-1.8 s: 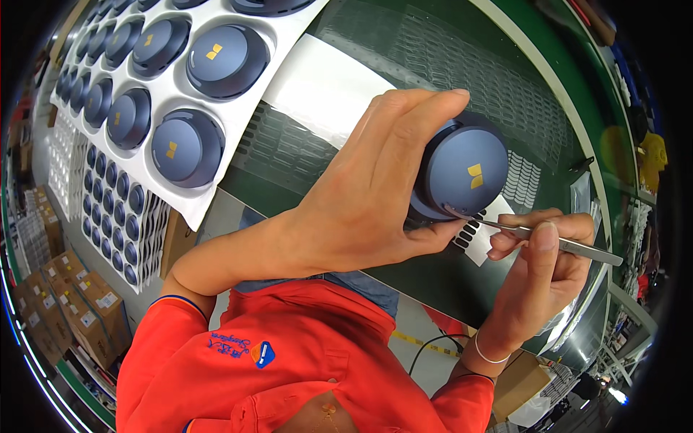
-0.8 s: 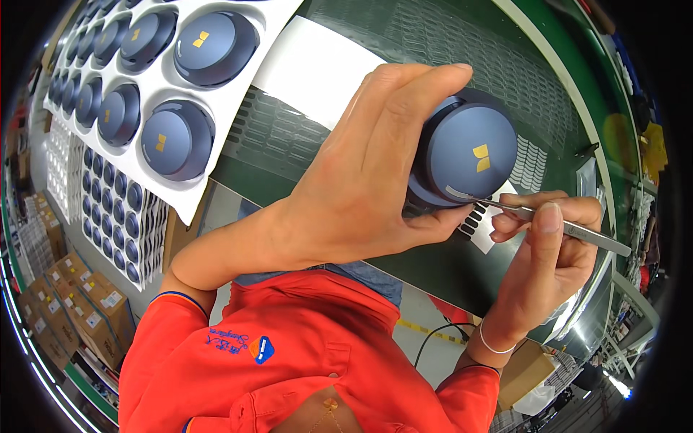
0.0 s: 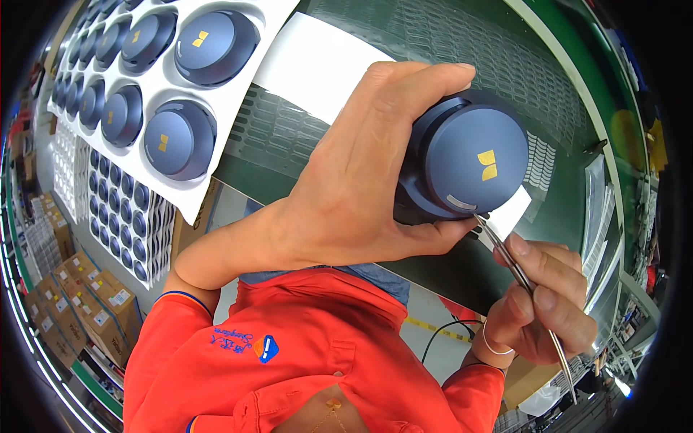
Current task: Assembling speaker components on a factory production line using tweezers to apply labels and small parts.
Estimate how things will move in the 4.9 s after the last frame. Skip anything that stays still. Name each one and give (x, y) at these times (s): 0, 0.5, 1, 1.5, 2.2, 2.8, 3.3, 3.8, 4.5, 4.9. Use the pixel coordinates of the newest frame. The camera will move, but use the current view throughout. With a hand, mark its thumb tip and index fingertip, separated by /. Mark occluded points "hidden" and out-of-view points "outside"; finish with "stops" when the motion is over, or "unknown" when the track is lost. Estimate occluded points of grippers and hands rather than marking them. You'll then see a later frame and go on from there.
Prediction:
blue earcup shell with gold logo: (468, 156) (469, 159) (468, 166) (412, 185) (423, 267) (440, 161) (436, 216) (432, 262) (429, 270) (430, 281)
metal tweezers: (532, 292) (538, 289) (549, 291) (558, 230) (535, 219) (594, 247) (567, 277) (557, 270) (559, 272) (553, 289)
small gray curved strip: (461, 202) (461, 206) (460, 213) (390, 214) (394, 288) hidden hidden hidden hidden hidden
black oval adhesive pad: hidden hidden hidden (465, 222) (464, 221) (544, 237) (473, 207) hidden hidden hidden
left hand: (448, 203)/(467, 74) (449, 206)/(463, 73) (450, 210)/(467, 86) (379, 216)/(435, 135) (394, 294)/(439, 248) (405, 271)/(420, 70) (449, 206)/(413, 27) (440, 244)/(384, 89) (427, 242)/(417, 151) (424, 229)/(430, 130)
right hand: (508, 312)/(547, 289) (518, 317)/(554, 285) (520, 305)/(552, 276) (546, 230)/(553, 214) (504, 220)/(515, 209) (599, 245)/(591, 230) (536, 259)/(573, 252) (527, 252)/(567, 242) (522, 246)/(561, 239) (534, 265)/(555, 253)

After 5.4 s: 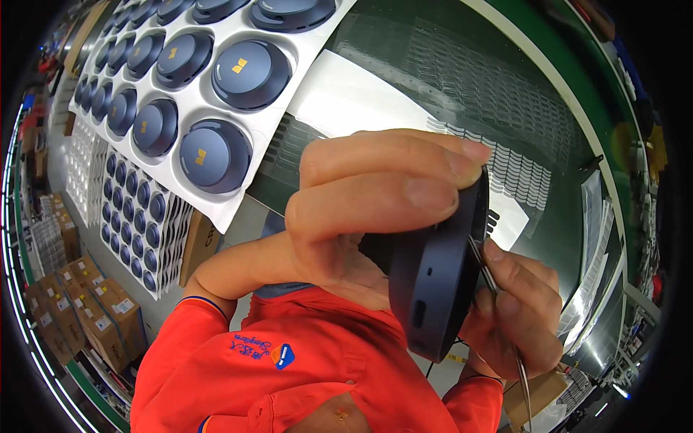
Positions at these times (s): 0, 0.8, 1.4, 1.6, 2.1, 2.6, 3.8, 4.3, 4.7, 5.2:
blue earcup shell with gold logo: (439, 268) (439, 292) (438, 299) (438, 300) (439, 301) (439, 304) (410, 293) (200, 320) (69, 52) (96, 51)
metal tweezers: (506, 319) (509, 326) (515, 326) (519, 327) (512, 331) (512, 330) (571, 345) (562, 325) hidden hidden
left hand: (439, 239)/(449, 173) (452, 252)/(468, 195) (444, 268)/(455, 213) (442, 270)/(452, 215) (439, 281)/(455, 227) (438, 291)/(456, 241) (444, 323)/(411, 254) (239, 376)/(70, 278) (76, 61)/(76, 29) (94, 52)/(104, 30)
right hand: (450, 282)/(511, 298) (463, 309)/(517, 319) (458, 302)/(517, 312) (461, 305)/(521, 310) (454, 301)/(512, 310) (456, 308)/(515, 313) (577, 335)/(567, 275) (569, 297)/(566, 242) (600, 238)/(589, 202) (591, 204)/(579, 175)

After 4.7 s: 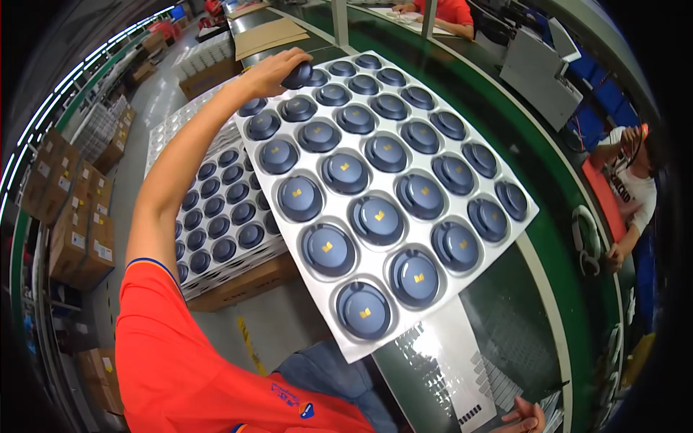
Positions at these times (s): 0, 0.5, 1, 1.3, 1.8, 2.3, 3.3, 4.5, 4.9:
blue earcup shell with gold logo: (296, 75) (293, 87) (292, 90) (292, 90) (292, 90) hidden hidden hidden hidden
blue earcup shell with gold logo: (315, 78) (315, 78) (318, 79) (317, 73) (454, 245) (460, 382) (445, 427) (478, 385) (481, 383)
metal tweezers: hidden hidden hidden hidden outside (518, 427) (516, 395) (509, 425) (508, 419)
small gray curved strip: hidden hidden hidden hidden hidden hidden (486, 384) (473, 409) (471, 402)
left hand: (286, 85)/(312, 59) (288, 83)/(308, 75) (332, 76)/(312, 68) (326, 70)/(315, 51) (426, 182)/(442, 177) (431, 373)/(450, 347) (438, 432)/(476, 407) (467, 402)/(499, 362) (469, 395)/(500, 360)
right hand: (535, 422)/(537, 406) (536, 406)/(537, 392) (541, 403)/(538, 391) (542, 407)/(540, 393) outside/(533, 426) (519, 428)/(517, 402) (510, 386)/(509, 386) (516, 418)/(515, 418) (511, 410)/(513, 411)

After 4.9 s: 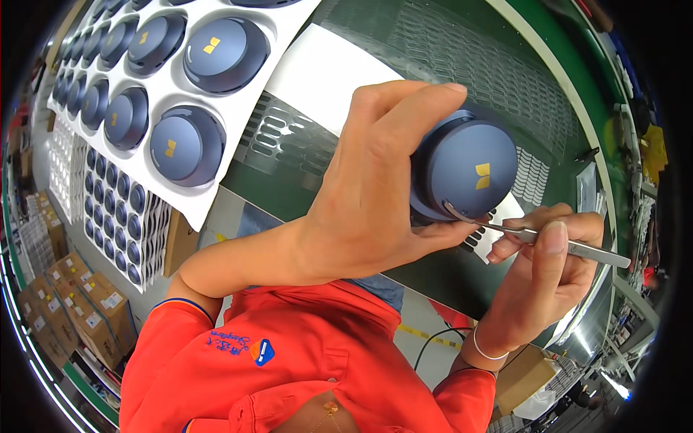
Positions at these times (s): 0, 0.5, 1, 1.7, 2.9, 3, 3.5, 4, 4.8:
blue earcup shell with gold logo: (465, 166) (465, 166) (466, 169) (463, 167) (460, 176) (462, 179) (466, 184) (425, 254) (427, 284)
metal tweezers: (554, 241) (549, 235) (549, 237) (549, 248) (524, 283) (526, 288) (520, 282) (577, 243) (530, 235)
small gray curved strip: (459, 213) (458, 212) (457, 212) (451, 211) (448, 211) (450, 216) (450, 221) (398, 273) (409, 298)
left hand: (451, 196)/(460, 90) (450, 191)/(464, 88) (451, 201)/(464, 92) (442, 209)/(445, 91) (454, 221)/(445, 90) (454, 224)/(450, 95) (453, 220)/(460, 109) (401, 289)/(458, 206) (409, 314)/(464, 250)
right hand: (554, 218)/(557, 219) (555, 216)/(553, 215) (548, 212)/(550, 216) (552, 228)/(545, 218) (508, 309)/(539, 274) (517, 315)/(543, 281) (500, 301)/(528, 274) (581, 241)/(580, 228) (495, 241)/(507, 229)

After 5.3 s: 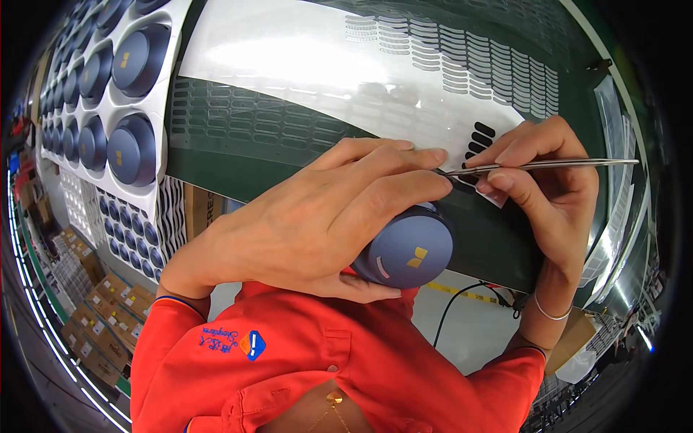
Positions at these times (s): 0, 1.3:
blue earcup shell with gold logo: (407, 246) (208, 143)
metal tweezers: (544, 165) (612, 247)
black oval adhesive pad: (442, 174) (419, 155)
left hand: (391, 279)/(445, 184) (307, 408)/outside
right hand: (498, 173)/(512, 158) (611, 228)/(633, 201)

